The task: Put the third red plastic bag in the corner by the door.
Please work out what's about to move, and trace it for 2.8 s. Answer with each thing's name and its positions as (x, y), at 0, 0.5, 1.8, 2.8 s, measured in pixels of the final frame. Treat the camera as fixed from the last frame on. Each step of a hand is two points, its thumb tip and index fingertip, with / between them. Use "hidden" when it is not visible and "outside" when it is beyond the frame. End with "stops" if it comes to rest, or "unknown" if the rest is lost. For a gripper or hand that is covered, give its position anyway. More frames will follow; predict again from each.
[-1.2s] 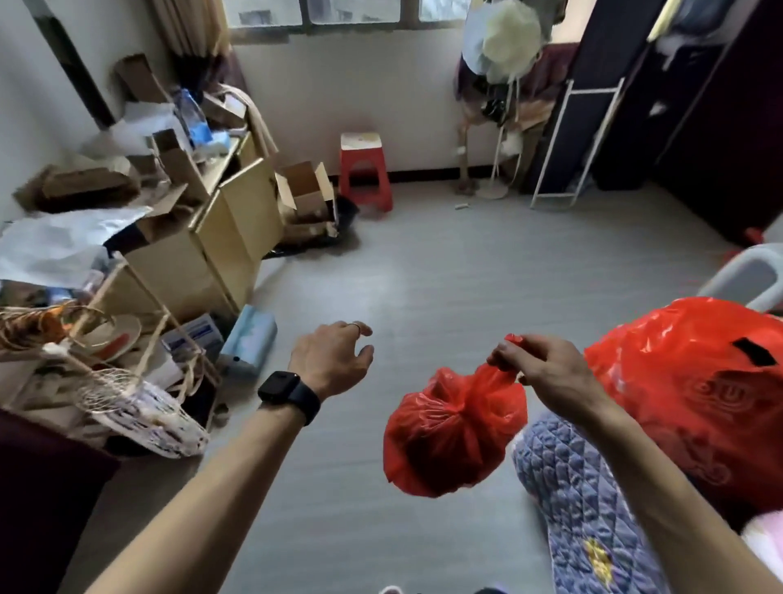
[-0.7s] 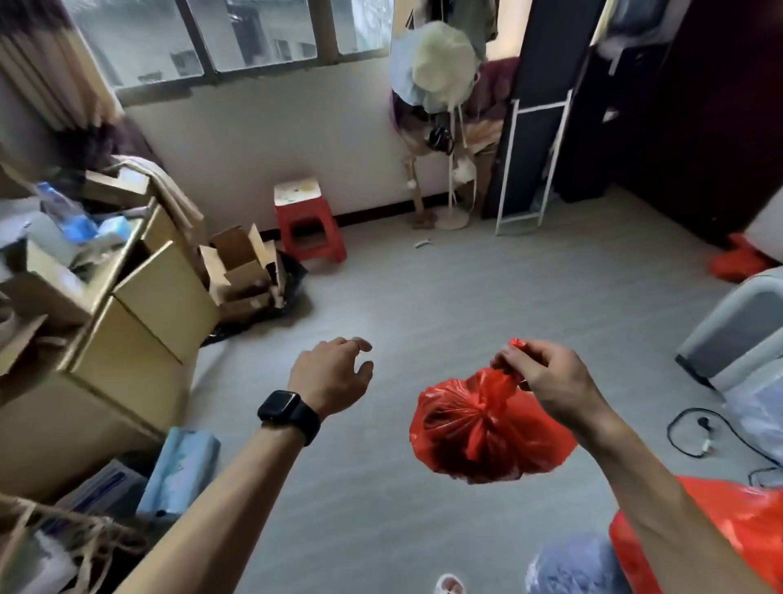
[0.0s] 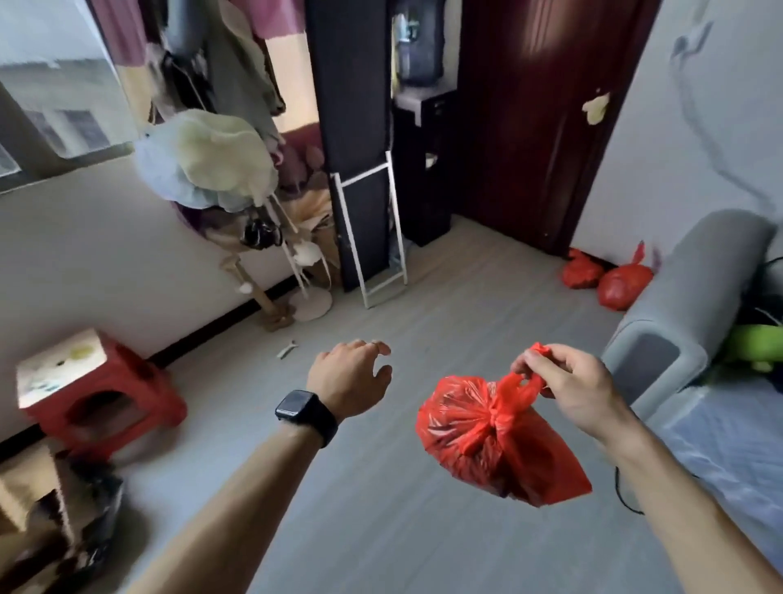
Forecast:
tied red plastic bag: (495, 437) (555, 256) (589, 178) (590, 265)
left hand: (389, 363)/(388, 345) (499, 215)/(498, 212) (576, 156)/(580, 157) (612, 208)/(623, 193)
right hand: (523, 352)/(514, 368) (563, 215)/(556, 220) (599, 172)/(596, 180) (603, 257)/(603, 261)

